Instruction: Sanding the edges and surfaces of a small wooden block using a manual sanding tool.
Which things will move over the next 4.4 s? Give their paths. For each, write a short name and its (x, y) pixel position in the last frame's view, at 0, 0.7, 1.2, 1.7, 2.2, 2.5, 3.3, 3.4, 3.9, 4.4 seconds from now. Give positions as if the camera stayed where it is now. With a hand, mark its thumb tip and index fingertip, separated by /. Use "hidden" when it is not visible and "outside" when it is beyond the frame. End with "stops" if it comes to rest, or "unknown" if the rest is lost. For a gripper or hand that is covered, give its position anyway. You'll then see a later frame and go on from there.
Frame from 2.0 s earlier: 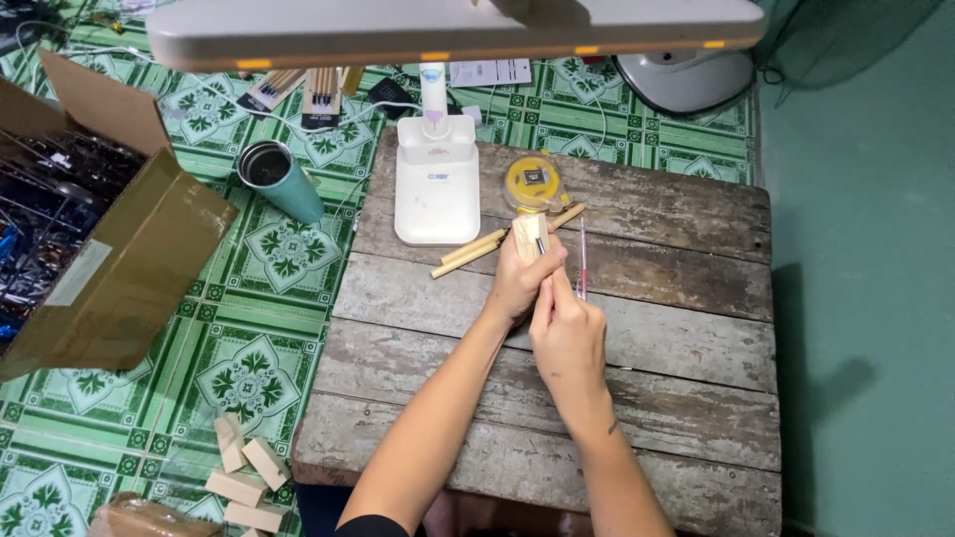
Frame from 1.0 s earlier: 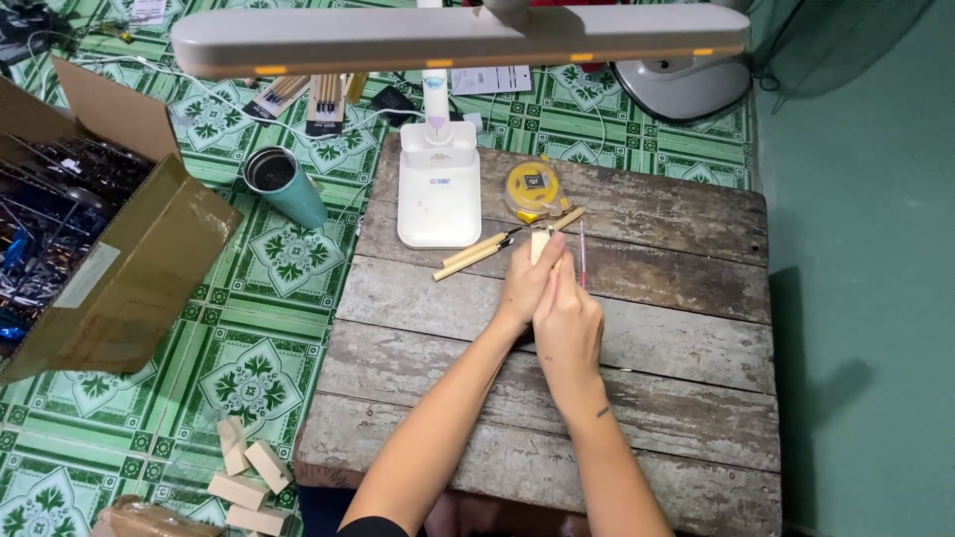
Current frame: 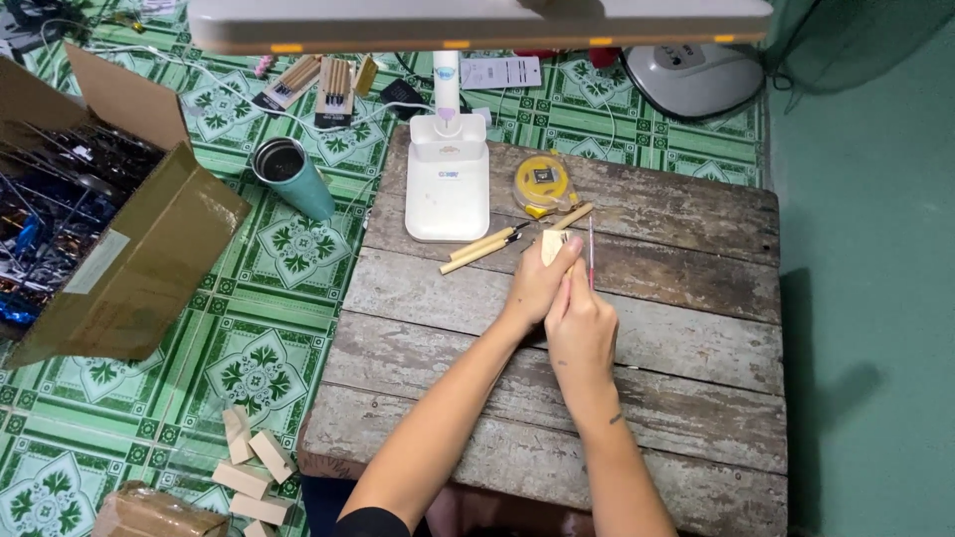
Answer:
left hand: (585, 242)/(573, 258) (583, 256)/(566, 222) (574, 257)/(566, 221) (580, 251)/(568, 231) (578, 236)/(572, 252) (581, 242)/(571, 235) (580, 245)/(574, 251) (576, 244)/(574, 254) (575, 247)/(573, 237) (574, 241)/(569, 245)

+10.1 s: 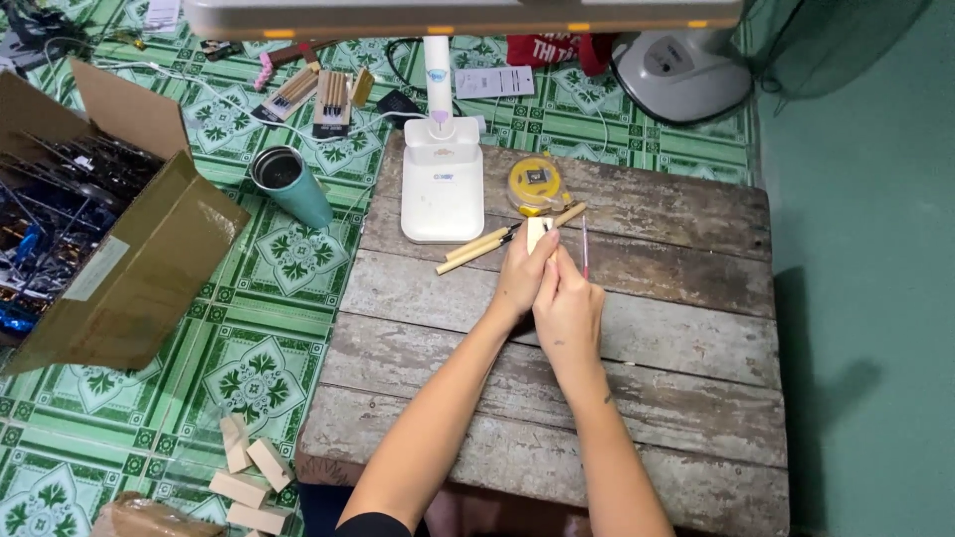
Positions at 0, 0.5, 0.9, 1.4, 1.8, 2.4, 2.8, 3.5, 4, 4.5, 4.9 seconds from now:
wooden-handled carving tool: (554, 255) (555, 258) (560, 267) (562, 267) (565, 270) (562, 260) (562, 256) (559, 252) (557, 255) (559, 255) (571, 249)
left hand: (564, 232)/(558, 242) (569, 237)/(555, 233) (574, 247)/(554, 233) (572, 247)/(555, 230) (576, 246)/(553, 227) (574, 236)/(559, 239) (574, 230)/(562, 242) (512, 213)/(541, 229) (562, 233)/(559, 228) (574, 229)/(558, 235) (583, 233)/(568, 246)
right hand: (553, 264)/(548, 241) (555, 269)/(551, 243) (561, 276)/(557, 250) (562, 276)/(559, 251) (566, 278)/(564, 256) (561, 270)/(562, 247) (559, 266)/(563, 241) (558, 265)/(563, 239) (555, 267)/(559, 240) (558, 266)/(557, 241) (568, 260)/(572, 234)

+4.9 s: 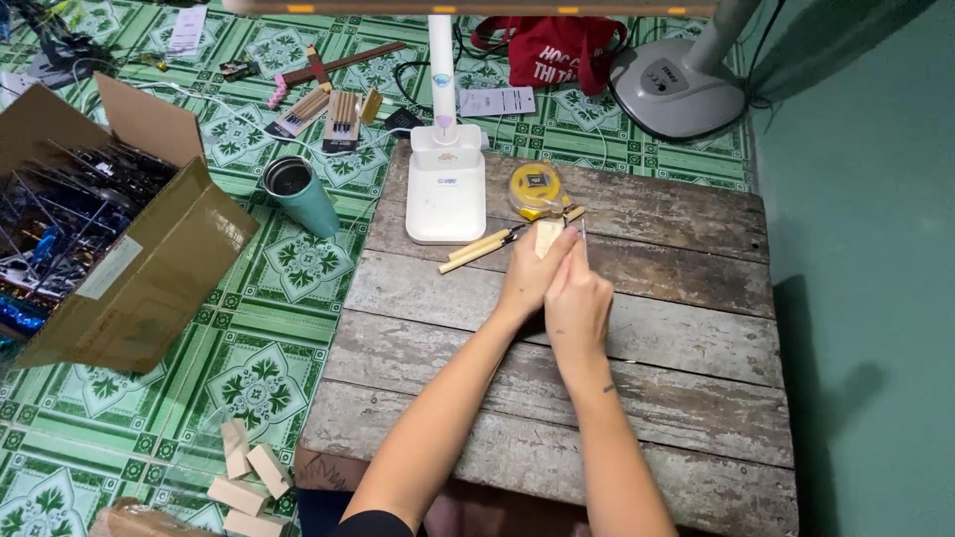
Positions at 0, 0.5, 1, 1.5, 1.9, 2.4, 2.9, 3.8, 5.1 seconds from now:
small pale wooden block: (546, 239) (533, 247) (528, 242) (530, 239) (532, 229) (535, 228) (540, 231) (538, 232) (526, 228)
wooden-handled carving tool: (569, 248) (568, 244) (551, 259) (550, 257) (557, 256) (560, 257) (562, 257) (557, 250) (549, 258)
left hand: (580, 232)/(567, 247) (524, 213)/(546, 225) (524, 220)/(541, 209) (539, 232)/(545, 204) (564, 241)/(551, 207) (570, 244)/(554, 213) (572, 240)/(554, 224) (569, 225)/(559, 238) (566, 244)/(551, 216)
right hand: (566, 257)/(570, 233) (565, 253)/(560, 243) (550, 268)/(545, 248) (549, 263)/(545, 244) (555, 262)/(553, 241) (561, 267)/(558, 243) (563, 267)/(558, 242) (553, 259)/(554, 236) (551, 270)/(552, 246)

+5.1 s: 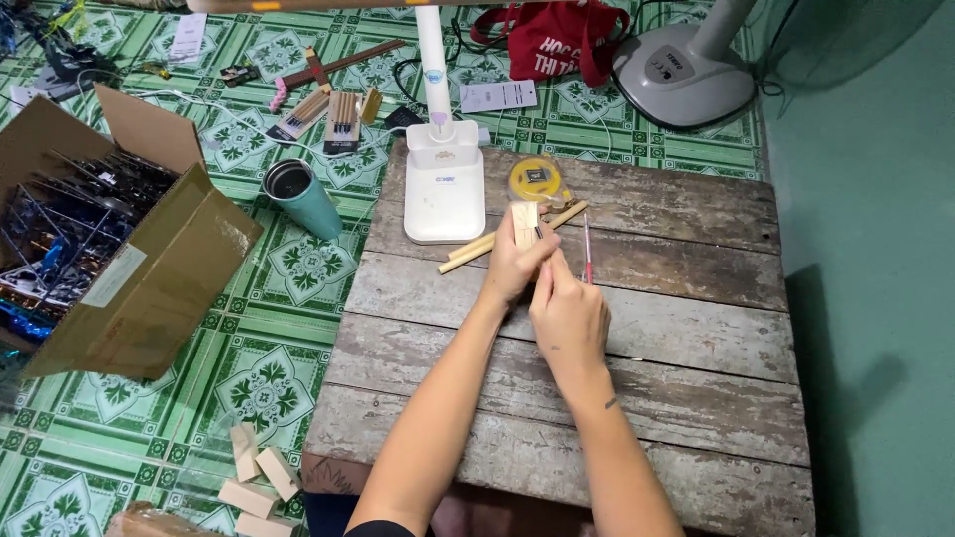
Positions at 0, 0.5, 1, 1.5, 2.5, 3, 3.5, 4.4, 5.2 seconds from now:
left hand: (565, 242)/(549, 214) (571, 241)/(554, 232) (564, 223)/(557, 233) (568, 236)/(545, 223) (552, 227)/(552, 237) (559, 232)/(545, 227) (563, 240)/(547, 232) (562, 242)/(544, 228) (557, 229)/(559, 236)

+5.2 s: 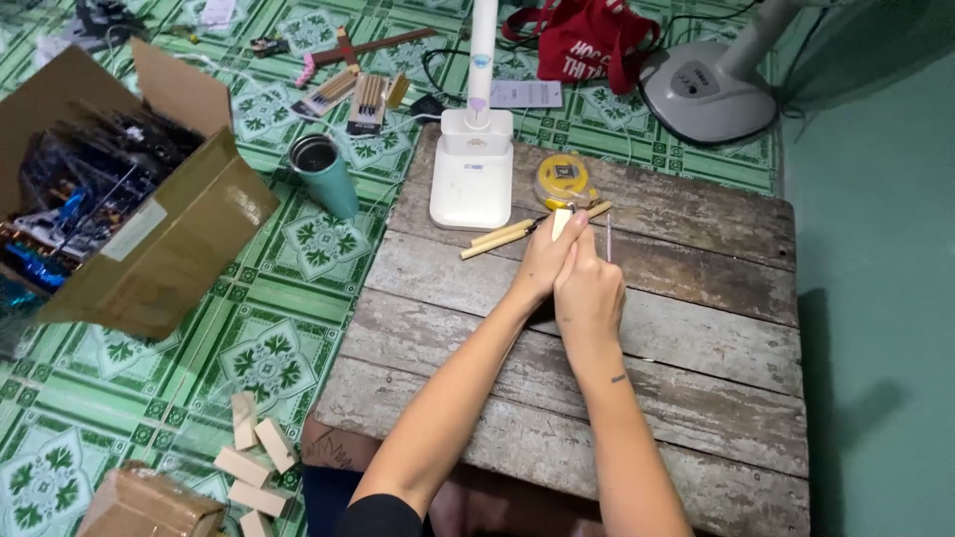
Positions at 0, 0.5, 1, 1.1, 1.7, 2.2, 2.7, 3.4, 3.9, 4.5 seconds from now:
left hand: (587, 219)/(584, 228) (591, 229)/(573, 211) (589, 222)/(577, 218) (584, 219)/(576, 223) (589, 231)/(570, 207) (598, 229)/(574, 225) stops

